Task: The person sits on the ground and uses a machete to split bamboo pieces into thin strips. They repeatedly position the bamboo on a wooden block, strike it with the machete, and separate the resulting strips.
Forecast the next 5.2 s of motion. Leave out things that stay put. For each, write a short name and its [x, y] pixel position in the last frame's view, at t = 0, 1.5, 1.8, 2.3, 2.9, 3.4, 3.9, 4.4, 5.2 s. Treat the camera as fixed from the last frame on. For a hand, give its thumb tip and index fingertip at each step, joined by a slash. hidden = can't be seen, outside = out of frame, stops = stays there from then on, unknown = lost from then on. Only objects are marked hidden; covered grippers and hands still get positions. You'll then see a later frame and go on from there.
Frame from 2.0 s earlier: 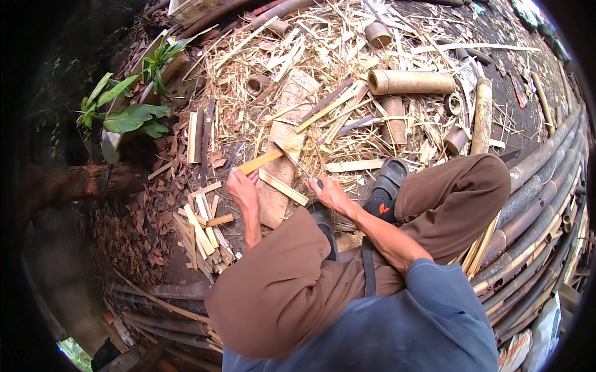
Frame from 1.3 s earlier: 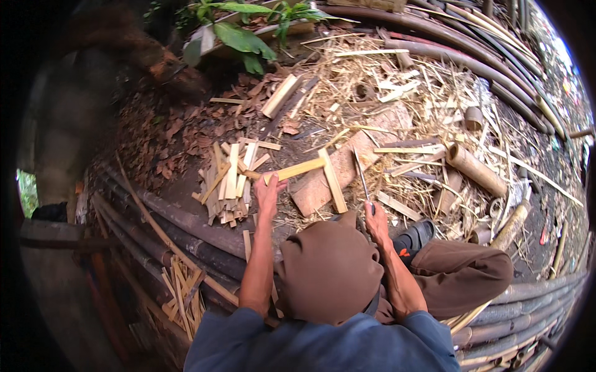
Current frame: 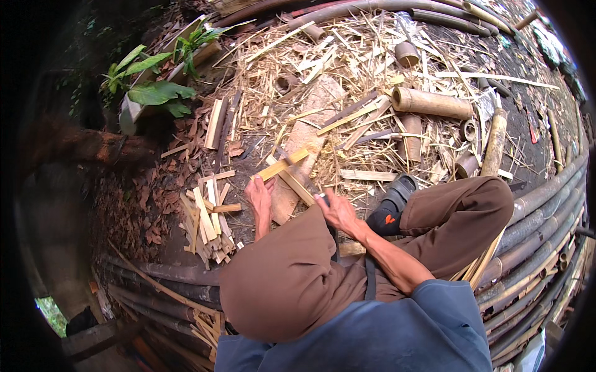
machete with black handle: [305, 181] [330, 164] [332, 166] [330, 167] [293, 180] [317, 174] [307, 132] [308, 143] [309, 141]
thin yellow bamboo strip: [281, 165] [228, 176] [205, 208] stops
thick yellow bamboo slat: [294, 184] [294, 184] [294, 184] [285, 180] [274, 166] [271, 164] [296, 155] [300, 161] [303, 161]
left hand: [255, 175]/[264, 176] [219, 206]/[227, 197] [236, 213]/[235, 213] [290, 158]/[280, 159] [259, 164]/[269, 167] [269, 161]/[266, 152] [314, 157]/[306, 155] [319, 164]/[313, 153] [321, 163]/[313, 149]
right hand: [316, 199]/[327, 198] [343, 183]/[348, 189] [342, 185]/[348, 186] [343, 188]/[352, 192] [311, 201]/[317, 202] [331, 192]/[336, 199] [323, 175]/[323, 149] [326, 166]/[325, 183] [325, 167]/[319, 177]

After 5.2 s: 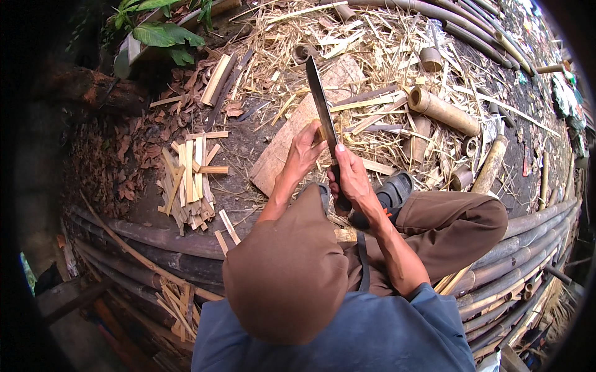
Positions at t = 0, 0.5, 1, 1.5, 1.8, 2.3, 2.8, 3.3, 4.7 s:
machete with black handle: [324, 116] [317, 100] [312, 96] [307, 98] [326, 111] [314, 106] [316, 125] [300, 147] [306, 143]
thick yellow bamboo slat: [321, 135] [326, 128] [321, 128] [317, 122] [316, 108] [318, 119] [320, 111] [311, 119] [277, 129]
left hand: [327, 141]/[322, 125] [331, 134]/[327, 122] [324, 137]/[319, 122] [295, 171]/[283, 154] [286, 170]/[280, 159] [326, 110]/[320, 95] [334, 105]/[323, 95] [317, 99]/[307, 97] [248, 125]/[258, 130]
right hand: [337, 147]/[325, 156] [334, 150]/[329, 134] [328, 154]/[325, 133] [327, 134]/[325, 118] [333, 134]/[332, 114] [324, 147]/[328, 140] [328, 151]/[330, 141] [332, 159]/[327, 157] [314, 166]/[317, 171]

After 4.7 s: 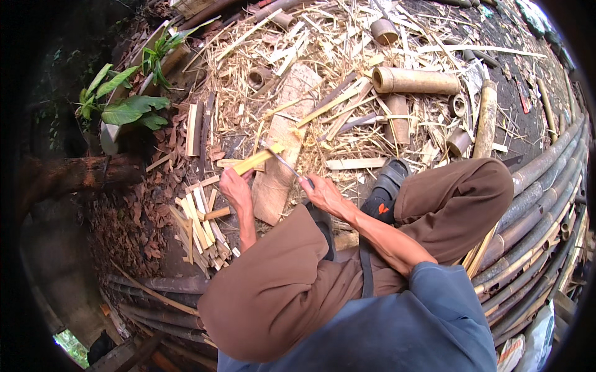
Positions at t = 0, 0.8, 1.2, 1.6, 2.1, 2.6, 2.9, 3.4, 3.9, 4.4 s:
machete with black handle: [287, 165] [303, 158] [303, 159] [300, 169] [309, 162] [302, 169] [291, 158] [275, 134] [276, 139] [276, 141]
thick yellow bamboo slat: [258, 160] [254, 155] [236, 171] [236, 171] [242, 157] [261, 167] [262, 157] [282, 155] [291, 154] [291, 155]
left hand: [228, 167]/[240, 168] [233, 158]/[246, 163] [192, 242]/[191, 245] [236, 176]/[231, 181] [235, 151]/[234, 145] [242, 170]/[243, 163] [254, 157]/[250, 146] [293, 157]/[285, 155] [298, 160]/[286, 142] [297, 160]/[286, 141]
right hand: [301, 184]/[308, 186] [320, 177]/[325, 175] [321, 176]/[327, 181] [318, 185]/[326, 191] [329, 182]/[337, 188] [319, 188]/[328, 190] [310, 186]/[317, 181] [299, 169]/[290, 162] [302, 165]/[305, 185] [301, 166]/[298, 180]

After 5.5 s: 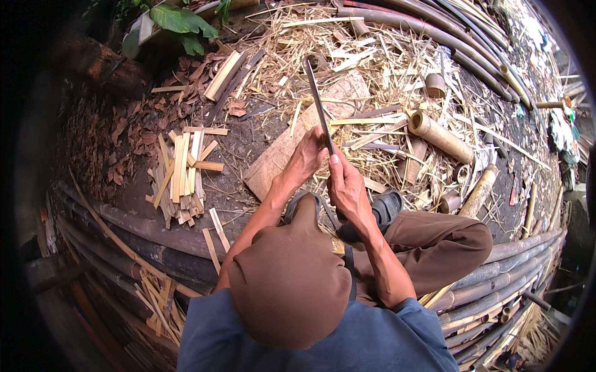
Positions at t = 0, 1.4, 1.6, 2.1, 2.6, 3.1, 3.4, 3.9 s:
machete with black handle: [320, 112] [315, 114] [310, 115] [323, 136] [349, 149] [342, 140] [338, 124] [325, 155]
thick yellow bamboo slat: [324, 141] [317, 133] [312, 134] [322, 157] [331, 163] [331, 162] [332, 141] [319, 167]
left hand: [323, 150]/[326, 139] [304, 167]/[295, 144] [301, 167]/[294, 149] [345, 177]/[340, 155] [356, 191]/[357, 177] [354, 182]/[359, 166] [320, 150]/[302, 121] [297, 165]/[296, 159]
right hand: [334, 158]/[329, 146] [334, 160]/[333, 142] [329, 161]/[327, 144] [335, 187]/[340, 173] [351, 199]/[356, 199] [343, 191]/[343, 191] [340, 166]/[341, 171] [364, 205]/[359, 205]

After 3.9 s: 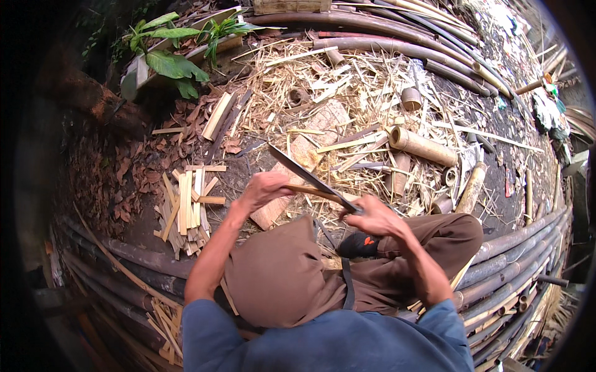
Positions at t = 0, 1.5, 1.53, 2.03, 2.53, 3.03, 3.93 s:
machete with black handle: [312, 179] [300, 147] [295, 142] [301, 150] [296, 156] [312, 160] [312, 165]
thick yellow bamboo slat: [309, 191] [301, 167] [298, 164] [311, 162] [304, 159] [321, 153] [321, 144]
left hand: [290, 190]/[289, 185] [286, 172]/[281, 163] [281, 172]/[277, 163] [274, 186]/[276, 185] [293, 165]/[285, 149] [325, 140]/[320, 130] [324, 147]/[321, 146]
right hand: [352, 218]/[349, 220] [307, 183]/[307, 169] [308, 183]/[308, 168] [310, 184]/[315, 162] [305, 187]/[311, 172] [314, 177]/[315, 176] [319, 180]/[325, 180]

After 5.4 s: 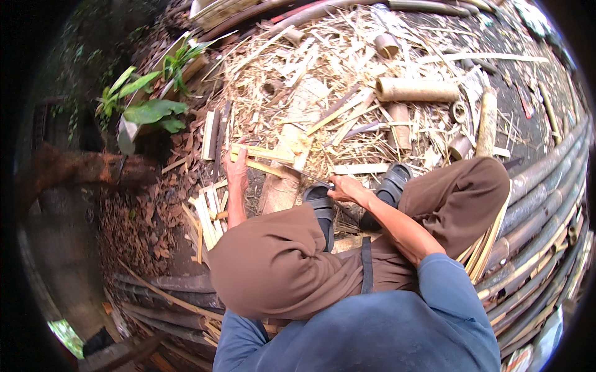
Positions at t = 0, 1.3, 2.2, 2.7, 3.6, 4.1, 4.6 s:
machete with black handle: [309, 176] [306, 160] [320, 158] [315, 157] [318, 164] [331, 167] [338, 172]
thick yellow bamboo slat: [263, 153] [284, 169] [189, 226] stops
split yellow bamboo strip: [264, 167] [285, 179] [196, 229] stops
left hand: [244, 146]/[244, 139] [244, 171]/[266, 160] [211, 223]/[219, 220] [337, 172]/[343, 173] [354, 225]/[359, 216] [280, 166]/[278, 163] [224, 150]/[218, 149]
right hand: [330, 193]/[333, 184] [307, 180]/[305, 169] [332, 183]/[335, 178] [340, 188]/[342, 182] [344, 179]/[345, 175] [350, 185]/[355, 180] [355, 188]/[361, 184]

